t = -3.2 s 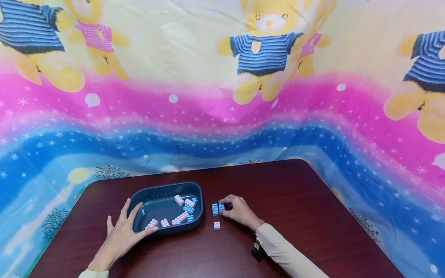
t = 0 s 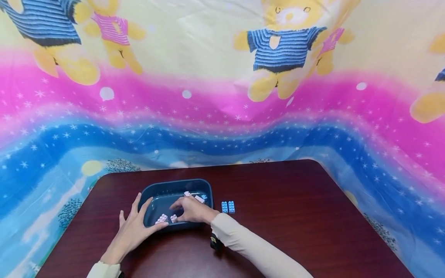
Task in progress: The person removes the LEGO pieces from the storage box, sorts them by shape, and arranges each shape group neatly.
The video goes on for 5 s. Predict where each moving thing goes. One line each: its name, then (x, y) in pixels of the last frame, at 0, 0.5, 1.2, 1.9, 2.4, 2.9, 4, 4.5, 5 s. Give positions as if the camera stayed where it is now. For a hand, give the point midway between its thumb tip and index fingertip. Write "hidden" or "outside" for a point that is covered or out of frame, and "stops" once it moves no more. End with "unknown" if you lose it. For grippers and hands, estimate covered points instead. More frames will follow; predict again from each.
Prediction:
pink rectangular LEGO brick: (174, 219) (174, 219) (174, 218) (173, 218) (173, 217) (174, 213) (186, 207) (190, 204) (195, 203)
right hand: (173, 216) (172, 220) (171, 221) (175, 220) (174, 221) (173, 215) (184, 208) (189, 205) (194, 202)

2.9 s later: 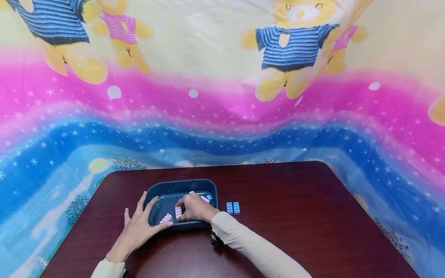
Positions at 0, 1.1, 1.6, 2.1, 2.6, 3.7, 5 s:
pink rectangular LEGO brick: (179, 212) (191, 207) (195, 204) (201, 203) (211, 200) (230, 204) (244, 207)
right hand: (178, 214) (189, 208) (194, 205) (199, 202) (210, 200) (230, 205) (243, 207)

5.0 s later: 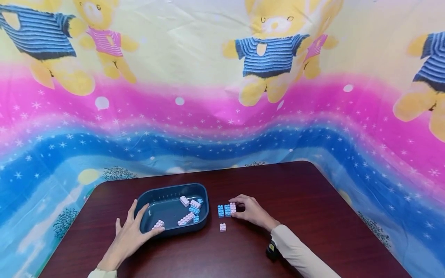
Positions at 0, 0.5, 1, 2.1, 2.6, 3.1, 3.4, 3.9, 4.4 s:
right hand: (232, 209) (234, 210) (234, 210) (233, 207) (229, 202) (217, 197) (208, 198) (199, 197) (190, 198)

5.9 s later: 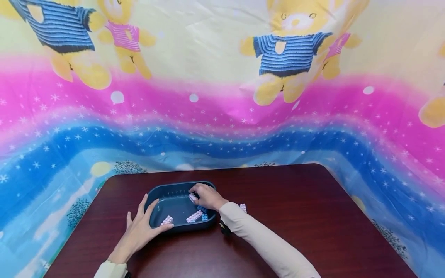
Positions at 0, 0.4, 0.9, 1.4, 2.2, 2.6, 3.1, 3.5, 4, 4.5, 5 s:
pink rectangular LEGO brick: (193, 198) (193, 198) (193, 199) (193, 200) (192, 200) (194, 200) (194, 201) (198, 199) (210, 196) (216, 196) (226, 198)
right hand: (193, 197) (193, 199) (193, 200) (193, 202) (191, 203) (192, 204) (190, 203) (193, 202) (204, 199) (211, 199) (222, 199)

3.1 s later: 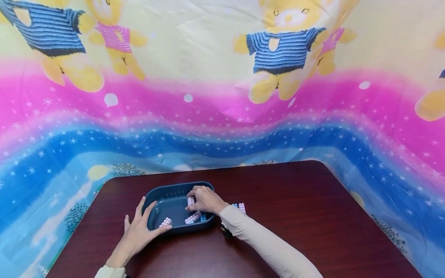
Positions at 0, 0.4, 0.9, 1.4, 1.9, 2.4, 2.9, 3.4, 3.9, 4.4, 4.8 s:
pink rectangular LEGO brick: (191, 202) (196, 200) (207, 197) (213, 197) (223, 198) (234, 201) (244, 203) (251, 205) stops
right hand: (188, 204) (191, 202) (201, 200) (208, 199) (220, 199) (231, 202) (242, 204) (248, 207) stops

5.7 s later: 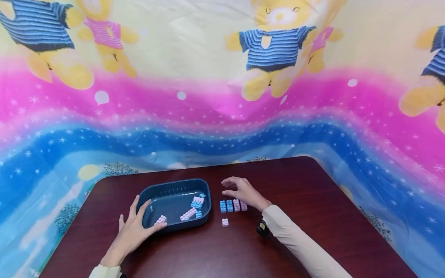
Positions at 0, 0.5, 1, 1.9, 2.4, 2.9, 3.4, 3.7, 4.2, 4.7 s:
right hand: (224, 189) (208, 191) (198, 197) (197, 204) (198, 204) (195, 204) (189, 201) (189, 197) (190, 199) (200, 196)

